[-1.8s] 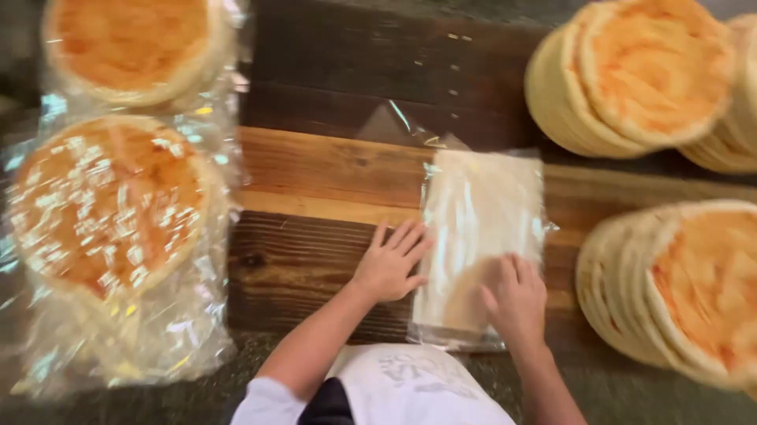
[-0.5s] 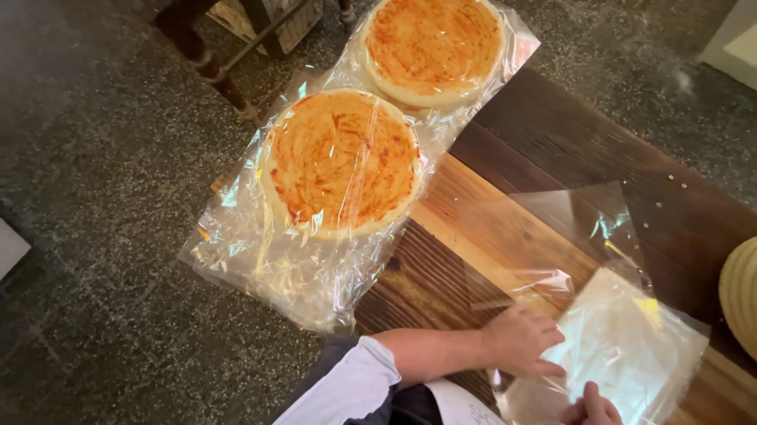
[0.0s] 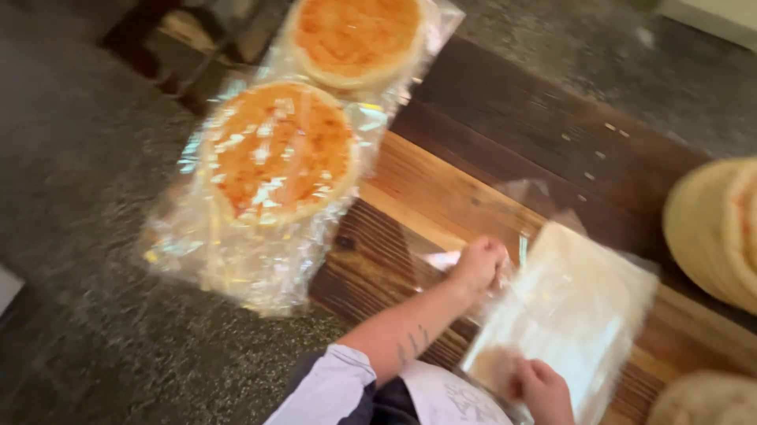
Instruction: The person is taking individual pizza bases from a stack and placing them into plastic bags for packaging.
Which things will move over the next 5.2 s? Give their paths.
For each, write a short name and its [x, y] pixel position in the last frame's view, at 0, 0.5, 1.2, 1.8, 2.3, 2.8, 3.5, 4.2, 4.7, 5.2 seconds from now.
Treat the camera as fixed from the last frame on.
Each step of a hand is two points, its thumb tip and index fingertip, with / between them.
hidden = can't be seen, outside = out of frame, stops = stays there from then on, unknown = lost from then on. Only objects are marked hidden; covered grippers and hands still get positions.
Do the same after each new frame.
clear plastic bag: [497, 248] [507, 237] [480, 219] [480, 219] [480, 219] [480, 219] [480, 219] [480, 219] [496, 244] [533, 242]
large pizza base in plastic bag: [280, 153] [280, 153] [280, 153] [257, 139] [282, 153] [292, 157] [283, 152] [286, 160] stops
left hand: [506, 256]/[506, 257] [469, 272]/[478, 264] [237, 282]/[233, 215] [206, 246]/[209, 250] [271, 156]/[281, 145] [275, 166]/[280, 154] [194, 269]/[183, 289] [375, 282]/[379, 273] [517, 310]/[513, 307] [542, 360]/[536, 322]
right hand: [525, 356]/[520, 369] [561, 341]/[565, 342] [532, 327]/[559, 296] [205, 194]/[207, 202] [189, 195]/[193, 205] [199, 192]/[201, 199] [204, 206]/[201, 215] [492, 298]/[530, 282] [595, 359]/[604, 366] [532, 339]/[529, 344]

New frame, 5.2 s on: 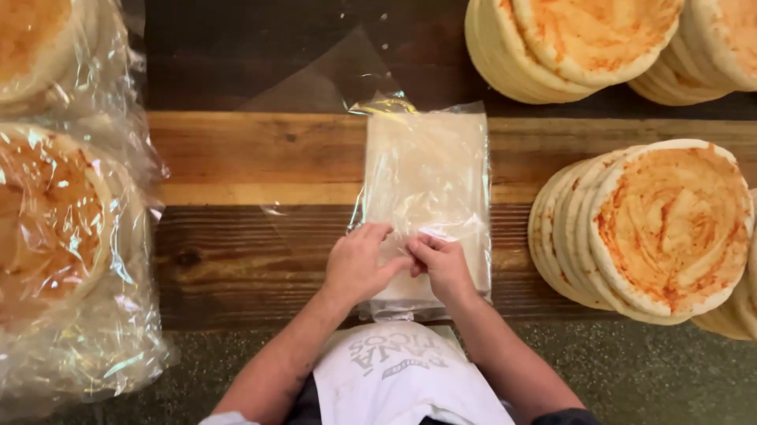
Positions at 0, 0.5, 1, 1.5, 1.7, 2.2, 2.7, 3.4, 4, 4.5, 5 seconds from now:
pack of clear plastic bags: [426, 207] [426, 207] [426, 207] [426, 207] [426, 207] [426, 207] [426, 207] [426, 207] [427, 198] [438, 197] [429, 197]
clear plastic bag: [349, 159] [314, 170] [270, 141] [277, 149] [266, 140] [321, 147] [325, 170] [258, 105] [242, 94] stops
sauced pizza base: [672, 227] [672, 227] [674, 233] [563, 226] [368, 262] [350, 259] [315, 182] [269, 70] [250, 57] stops
left hand: [411, 262]/[394, 231] [374, 186]/[378, 180] [312, 214]/[314, 209] [326, 186]/[334, 174] [326, 188]/[339, 177] [267, 242]/[262, 230] [201, 142]/[200, 138] [297, 143]/[284, 113] [439, 275]/[435, 264] [436, 305]/[436, 252] [422, 293]/[413, 247]
right hand: [408, 241]/[408, 247] [394, 251]/[427, 219] [709, 201]/outside [630, 214]/[637, 172] [415, 244]/[419, 231] [420, 226]/[427, 230] [396, 138]/[414, 135] [387, 281]/[392, 259] [463, 268]/[472, 252] [446, 265]/[459, 240] [446, 260]/[479, 232]

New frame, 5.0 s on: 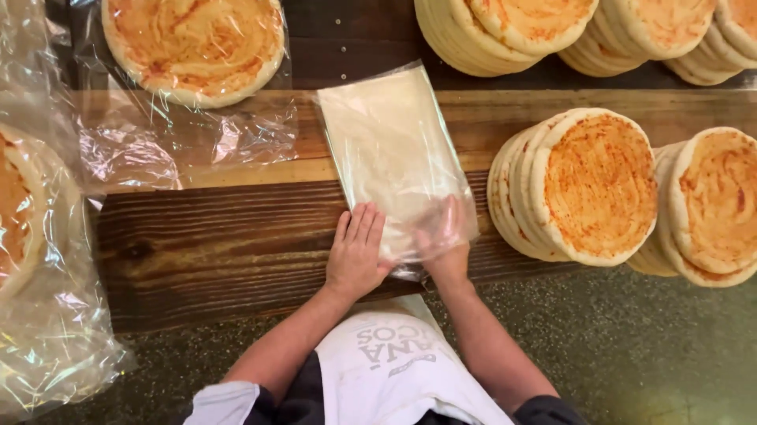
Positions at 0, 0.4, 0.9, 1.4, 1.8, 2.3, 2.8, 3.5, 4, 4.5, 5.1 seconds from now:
pack of clear plastic bags: [394, 168] [393, 170] [362, 167] [407, 144] stops
clear plastic bag: hidden hidden [397, 223] [623, 176] [418, 148] [407, 151] [404, 142] [415, 143] [418, 148] [418, 126] [369, 120]
left hand: [395, 262]/[383, 214] [390, 266]/[380, 214] [384, 243]/[367, 191] [444, 187]/[473, 183] [420, 102]/[433, 64] [410, 199]/[416, 166] [431, 204]/[422, 207] [454, 224]/[443, 204] [468, 216]/[459, 206] [464, 147]/[469, 138] [336, 182]/[344, 179]
right hand: [415, 230]/[444, 199] [422, 233]/[427, 229] [423, 375]/[411, 367] [603, 167]/[713, 131] [466, 188]/[477, 196] [460, 224]/[460, 213] [456, 213]/[466, 224] [452, 209]/[461, 220] [453, 209]/[453, 220] [456, 201]/[496, 159] [484, 205]/[488, 176]

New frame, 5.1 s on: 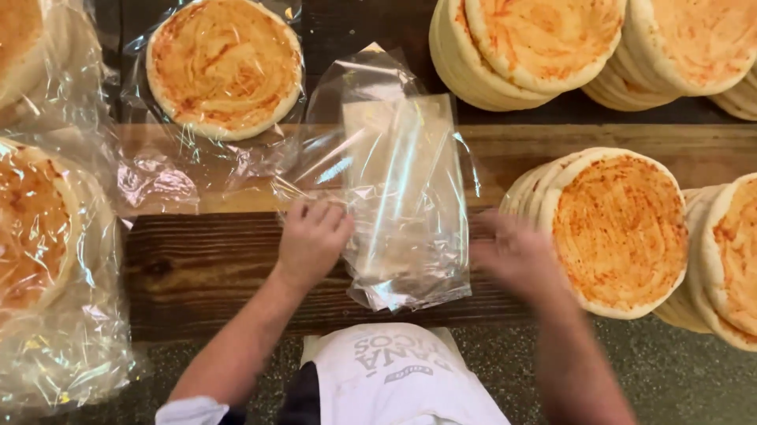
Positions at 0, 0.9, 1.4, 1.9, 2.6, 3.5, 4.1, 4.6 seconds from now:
sauced pizza base: [617, 233] [434, 276] [384, 270] [387, 270] [387, 270] [375, 250] [165, 56] [200, 54]
clear plastic bag: [373, 159] [359, 155] [364, 152] [377, 150] [372, 155] [377, 245] [156, 19] [211, 91]
left hand: [338, 216]/[346, 213] [372, 221]/[375, 220] [339, 217]/[345, 212] [295, 244]/[296, 237] [304, 243]/[296, 242] [272, 336]/[283, 333] outside [261, 152]/[244, 100]
right hand: [481, 248]/[488, 219] [510, 269]/[514, 257] [417, 277]/[459, 251] [457, 221]/[461, 226] [434, 216]/[440, 215] [492, 315]/[488, 319] outside [313, 203]/[311, 187]

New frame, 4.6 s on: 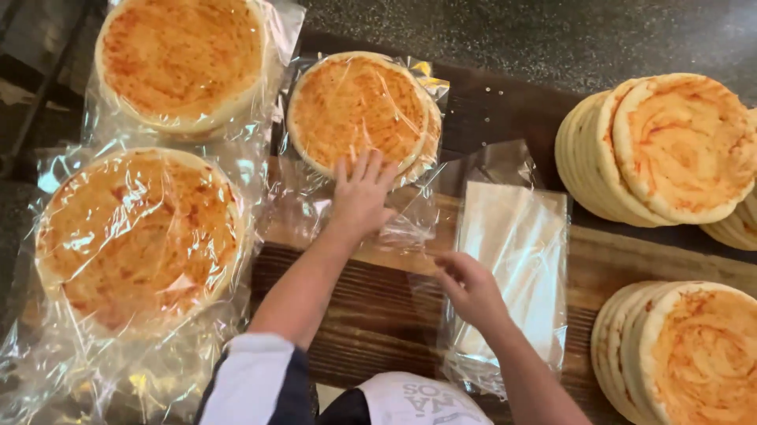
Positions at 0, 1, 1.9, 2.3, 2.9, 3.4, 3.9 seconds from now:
sauced pizza base: [716, 366] [716, 366] [716, 366] [716, 366] [716, 366] [712, 360] [570, 397]
clear plastic bag: [497, 260] [488, 254] [493, 266] [500, 255] [480, 252] [488, 263] [491, 257]
left hand: [394, 214]/[396, 167] [507, 361]/[517, 335] [539, 342]/[540, 333] [541, 270]/[545, 267] [470, 289]/[469, 288] [510, 328]/[503, 295] [506, 292]/[497, 298]
right hand: [437, 275]/[436, 259] [561, 327]/[555, 341] [532, 316]/[529, 333] [543, 354]/[569, 346] [550, 334]/[554, 323] [738, 327]/outside [669, 390]/[664, 367]

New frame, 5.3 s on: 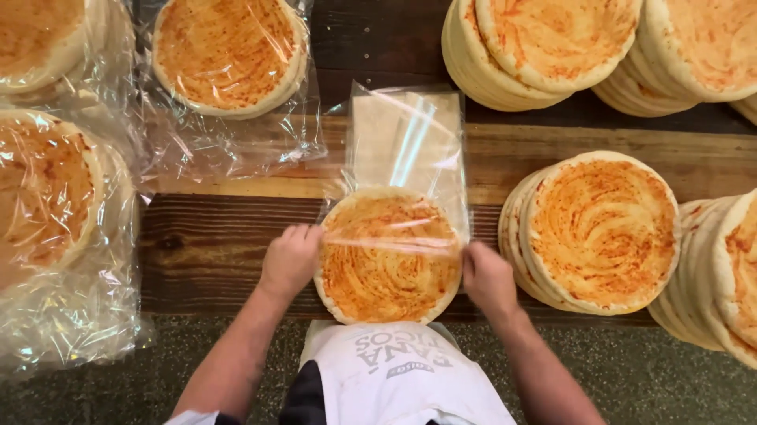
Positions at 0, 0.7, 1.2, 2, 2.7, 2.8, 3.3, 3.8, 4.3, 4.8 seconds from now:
pack of clear plastic bags: [408, 159] [408, 159] [408, 159] [414, 189] [403, 162] [402, 164] [381, 154] [386, 171] [360, 140] [360, 140]
sauced pizza base: [388, 257] [359, 206] outside [217, 41] stops
clear plastic bag: [396, 177] [377, 188] outside [229, 77] stops
folded bunch of clear plastic bags: hidden hidden hidden hidden [414, 177] [412, 179] [392, 224] [462, 174] [421, 171] [423, 171]
left hand: [315, 247]/[318, 243] [149, 105]/[160, 121] outside [332, 162]/[316, 145] [404, 222]/[402, 222] [398, 221]/[397, 219] [372, 205]/[370, 205] [343, 198]/[345, 196] [433, 223]/[428, 206] [433, 205]/[431, 206]
right hand: [462, 259]/[460, 259] [534, 139]/[541, 141] [339, 59]/[318, 56] [446, 231]/[469, 220] [399, 239]/[423, 227] [390, 226]/[412, 236] [407, 299]/[412, 279] [442, 230]/[431, 237] [425, 244]/[431, 250] [449, 204]/[453, 204]

